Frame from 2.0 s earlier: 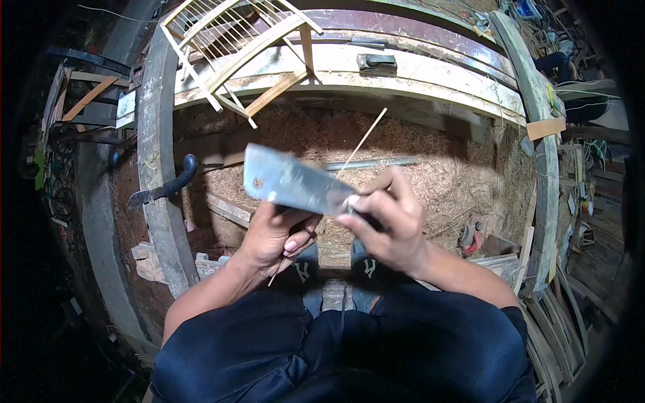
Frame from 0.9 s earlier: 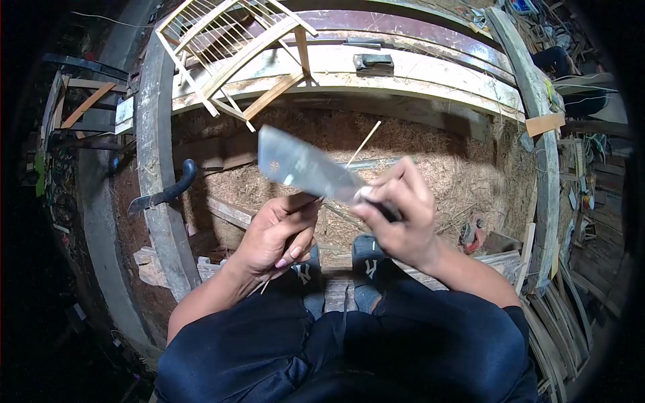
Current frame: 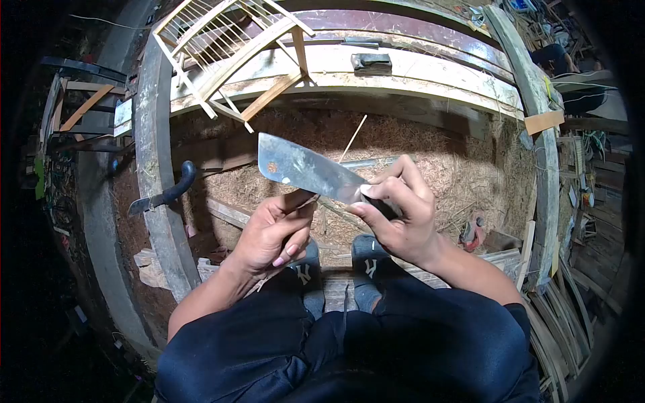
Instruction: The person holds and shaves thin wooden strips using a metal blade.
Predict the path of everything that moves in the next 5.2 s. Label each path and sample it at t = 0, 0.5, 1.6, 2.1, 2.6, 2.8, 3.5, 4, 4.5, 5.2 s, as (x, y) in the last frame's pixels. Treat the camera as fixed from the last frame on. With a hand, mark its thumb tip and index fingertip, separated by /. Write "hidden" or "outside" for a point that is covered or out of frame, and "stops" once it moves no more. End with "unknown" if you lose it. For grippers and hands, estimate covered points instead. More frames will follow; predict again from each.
metal cleaver with black handle: (324, 178) (327, 169) (337, 159) (420, 122) (433, 128) (455, 124) (473, 133) (418, 149) (355, 156) (354, 161)
thin wooden strip: (314, 199) (315, 201) (315, 207) (337, 205) (340, 196) (351, 187) (351, 153) (295, 164) (324, 181) (324, 181)
left hand: (309, 208)/(325, 186) (309, 212)/(327, 188) (315, 215)/(329, 191) (327, 223)/(337, 200) (321, 216)/(332, 197) (321, 215)/(333, 199) (267, 170)/(277, 175) (259, 121)/(272, 120) (293, 125)/(301, 121) (296, 125)/(307, 114)
right hand: (354, 201)/(373, 187) (354, 204)/(370, 190) (366, 189)/(378, 183) (394, 139)/(386, 149) (397, 144)/(393, 142) (415, 132)/(409, 129) (445, 128)/(442, 125) (391, 170)/(390, 171) (331, 193)/(333, 188) (329, 196)/(329, 198)

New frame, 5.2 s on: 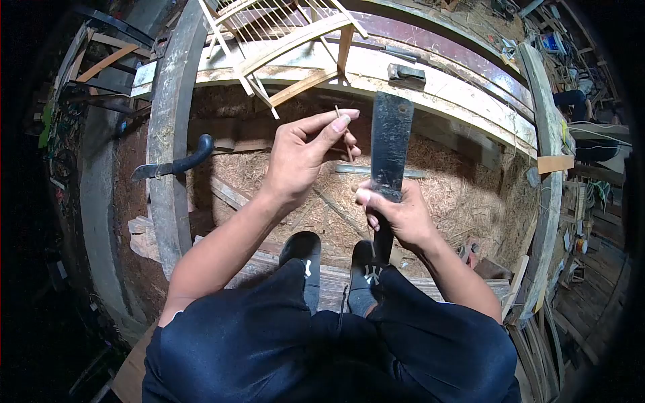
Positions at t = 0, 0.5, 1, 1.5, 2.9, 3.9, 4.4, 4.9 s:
metal cleaver with black handle: (388, 167) (345, 162) (342, 173) (336, 179) (333, 187) (349, 176) (335, 187) (344, 179)
thin wooden strip: (358, 181) (328, 200) (324, 214) (318, 221) (316, 225) stops
left hand: (345, 120)/(354, 113) (336, 169)/(341, 152) (333, 184)/(334, 169) (338, 188)/(343, 193) (339, 207)/(344, 200) (347, 197)/(347, 183) (336, 210)/(336, 190) (339, 209)/(342, 185)
right hand: (358, 196)/(356, 199) (368, 196)/(390, 167) (365, 211)/(389, 184) (362, 213)/(380, 189) (358, 222)/(378, 199) (367, 211)/(387, 190) (360, 220)/(381, 198) (360, 221)/(380, 201)

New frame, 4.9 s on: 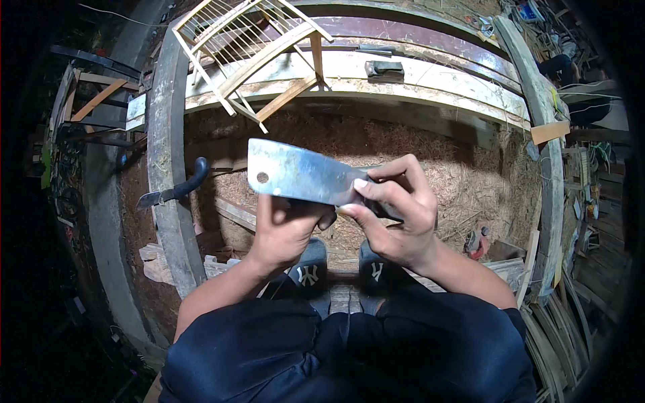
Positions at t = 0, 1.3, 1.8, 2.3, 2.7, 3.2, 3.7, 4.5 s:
metal cleaver with black handle: (321, 179) (314, 191) (321, 188) (315, 196) (322, 184) (324, 177) (334, 161) (319, 181)
left hand: (323, 208)/(322, 186) (325, 203)/(333, 186) (309, 214)/(297, 183) (323, 211)/(319, 184) (328, 215)/(322, 185) (323, 209)/(324, 196) (335, 200)/(341, 188) (327, 206)/(320, 180)
right hand: (342, 217)/(358, 195) (341, 217)/(357, 196) (346, 217)/(368, 197) (345, 216)/(369, 205) (345, 215)/(369, 202) (345, 211)/(369, 200) (350, 204)/(375, 195) (344, 206)/(370, 196)

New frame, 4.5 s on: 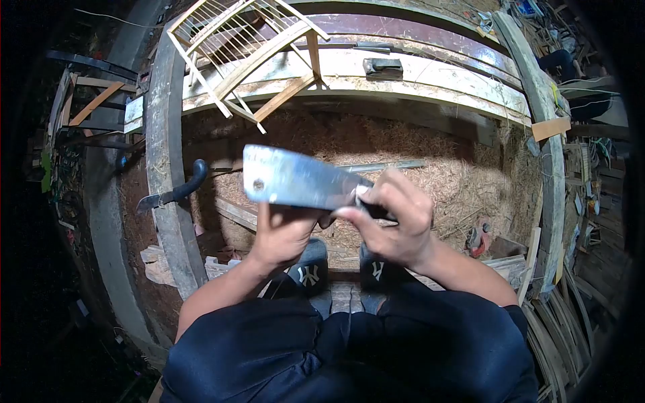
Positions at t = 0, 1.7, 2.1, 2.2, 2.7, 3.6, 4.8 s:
metal cleaver with black handle: (316, 185) (322, 178) (319, 177) (314, 193) (320, 184) (355, 134) (430, 154)
thin wooden strip: (307, 228) (310, 227) (309, 227) (309, 229) (309, 228) (324, 214) (346, 203)
left hand: (325, 209)/(318, 182) (327, 209)/(333, 196) (329, 210)/(339, 195) (326, 213)/(336, 198) (321, 209)/(318, 185) (337, 194)/(343, 182) (340, 211)/(346, 198)
right hand: (343, 210)/(368, 199) (342, 216)/(366, 205) (340, 217)/(365, 207) (340, 218)/(363, 208) (343, 214)/(365, 203) (370, 177)/(384, 171) (389, 170)/(386, 172)

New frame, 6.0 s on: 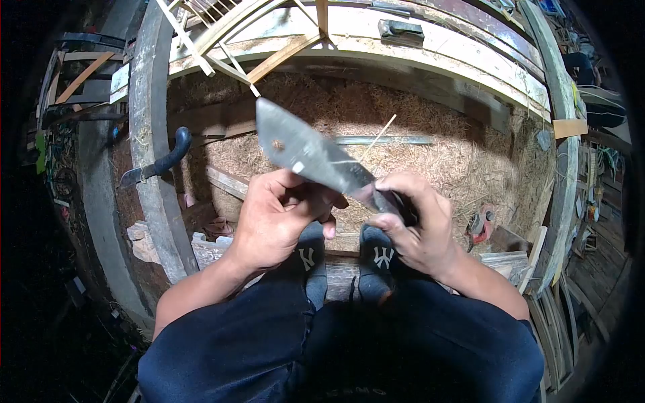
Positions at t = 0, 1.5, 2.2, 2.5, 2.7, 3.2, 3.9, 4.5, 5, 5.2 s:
metal cleaver with black handle: (331, 166) (317, 176) (316, 174) (341, 139) (333, 144) (346, 131) (343, 132) (330, 166) (327, 165) (347, 136)
thin wooden strip: (331, 193) (332, 196) (331, 195) (332, 193) (332, 193) (332, 192) (328, 193) (317, 186) (319, 185) (320, 181)
left hand: (331, 197)/(339, 186) (323, 204)/(327, 191) (332, 203)/(340, 191) (331, 198)/(337, 178) (337, 194)/(340, 180) (339, 193)/(342, 176) (327, 193)/(333, 184) (324, 177)/(330, 168) stops
right hand: (373, 218)/(381, 182) (359, 217)/(375, 191) (359, 211)/(376, 191) (364, 205)/(381, 186) (368, 199)/(385, 180) (370, 196)/(386, 179) (368, 193)/(385, 176) (384, 182)/(396, 170) (377, 198)/(393, 181) (386, 183)/(404, 170)

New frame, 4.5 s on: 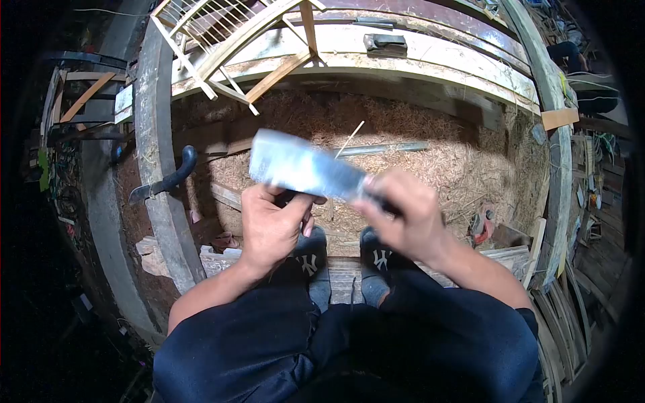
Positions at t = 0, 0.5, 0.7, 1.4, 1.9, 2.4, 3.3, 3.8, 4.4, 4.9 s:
metal cleaver with black handle: (321, 173) (316, 173) (333, 147) (311, 187) (304, 193) (308, 189) (316, 182) (421, 107) (440, 108) (319, 175)
thin wooden strip: (310, 191) (312, 191) (313, 188) (314, 195) (317, 201) (318, 203) (321, 205) (332, 203) (353, 189) (334, 182)
left hand: (316, 183)/(321, 176) (317, 184)/(320, 176) (316, 185)/(320, 176) (311, 189)/(314, 176) (322, 203)/(331, 193) (320, 197)/(329, 184) (323, 200)/(327, 190) (333, 199)/(342, 185) (339, 202)/(349, 188) (327, 199)/(330, 180)
right hand: (368, 184)/(378, 173) (361, 198)/(375, 182) (369, 185)/(385, 172) (352, 213)/(369, 190) (347, 212)/(370, 190) (350, 210)/(376, 194) (361, 201)/(386, 187) (413, 122)/(413, 131) (405, 127)/(407, 116) (356, 212)/(368, 184)

